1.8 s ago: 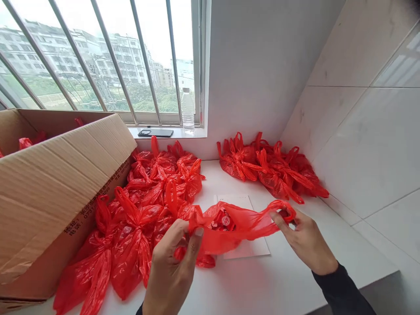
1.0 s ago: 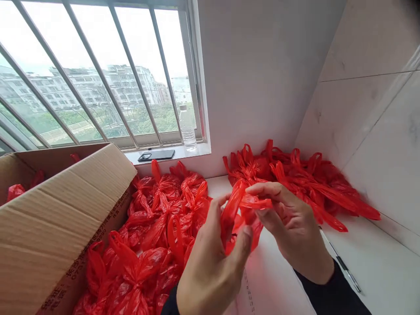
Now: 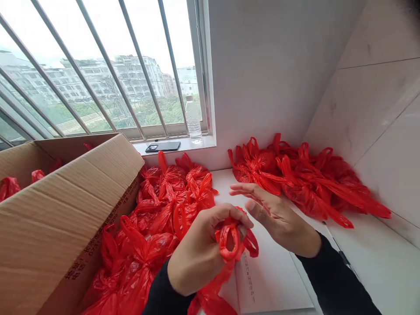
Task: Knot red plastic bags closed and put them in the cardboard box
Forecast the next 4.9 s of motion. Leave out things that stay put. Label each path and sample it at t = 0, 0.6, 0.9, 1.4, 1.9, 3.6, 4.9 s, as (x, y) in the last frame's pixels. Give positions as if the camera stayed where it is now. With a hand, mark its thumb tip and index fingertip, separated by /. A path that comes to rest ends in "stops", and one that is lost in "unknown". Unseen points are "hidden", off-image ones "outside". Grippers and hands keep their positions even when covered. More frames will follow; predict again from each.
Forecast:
red plastic bag: (233, 245) (240, 237) (244, 225) (237, 243) (227, 211) (252, 278) (251, 260)
left hand: (245, 231)/(249, 231) (225, 211)/(243, 194) (222, 208)/(238, 201) (227, 209)/(237, 199) (192, 201)/(191, 210) unknown
right hand: (247, 203)/(234, 193) (244, 200)/(240, 203) (243, 201)/(238, 201) (248, 195)/(246, 196) (264, 177)/(265, 181) (247, 264)/(230, 245) (254, 226)/(245, 235)

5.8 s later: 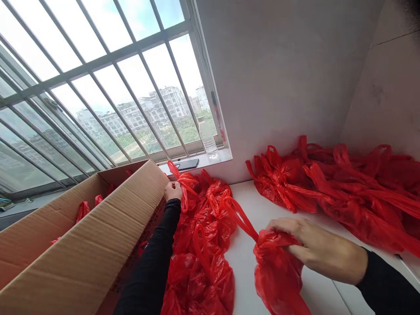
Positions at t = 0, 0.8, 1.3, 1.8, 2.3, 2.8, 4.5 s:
red plastic bag: (278, 273) (275, 270) (281, 269) (281, 276) (270, 292) (176, 222) (172, 216)
left hand: (180, 182)/(177, 182) (191, 189)/(187, 183) (202, 175)/(199, 175) (211, 189)/(209, 181) (266, 276)/(266, 258) (167, 220)/(159, 206) (239, 266)/(238, 243)
right hand: (286, 246)/(276, 253) (288, 248)/(272, 252) (298, 253)/(270, 242) (295, 257)/(271, 253) (268, 260)/(254, 256) (275, 265)/(257, 224) (346, 290)/(296, 275)

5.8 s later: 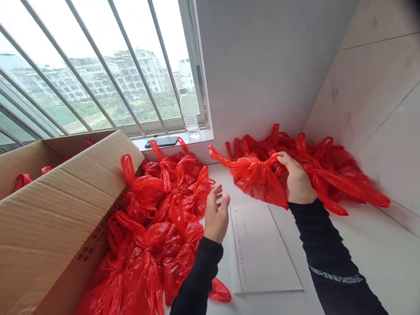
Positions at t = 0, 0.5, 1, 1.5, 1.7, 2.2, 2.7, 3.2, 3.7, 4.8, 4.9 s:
red plastic bag: hidden (227, 197) (230, 183) (232, 189) (232, 187) (233, 192) (232, 198) (229, 190) (229, 188) stops
left hand: (226, 197)/(223, 188) (215, 186)/(218, 185) (205, 182)/(202, 176) (224, 187)/(225, 180) (223, 187)/(225, 180) (224, 189)/(225, 180) (220, 186)/(224, 183) (224, 192)/(221, 183) (225, 192)/(219, 177) (230, 197)/(229, 187) (229, 196)/(228, 186)

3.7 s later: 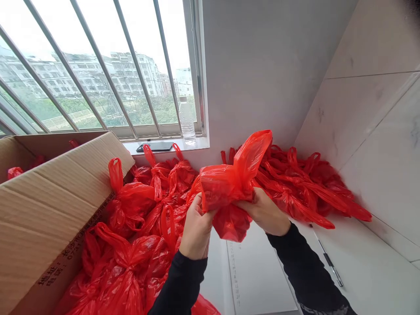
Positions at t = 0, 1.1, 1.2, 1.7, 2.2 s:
red plastic bag: (229, 199) (228, 197) (228, 197) (231, 191) (228, 193)
left hand: (226, 204)/(219, 187) (231, 209)/(229, 198) (230, 208)/(228, 197) (231, 201)/(225, 192) (228, 203)/(221, 195)
right hand: (231, 199)/(232, 202) (231, 197)/(226, 194) (231, 198)/(226, 195) (235, 196)/(232, 193) (231, 202)/(226, 191)

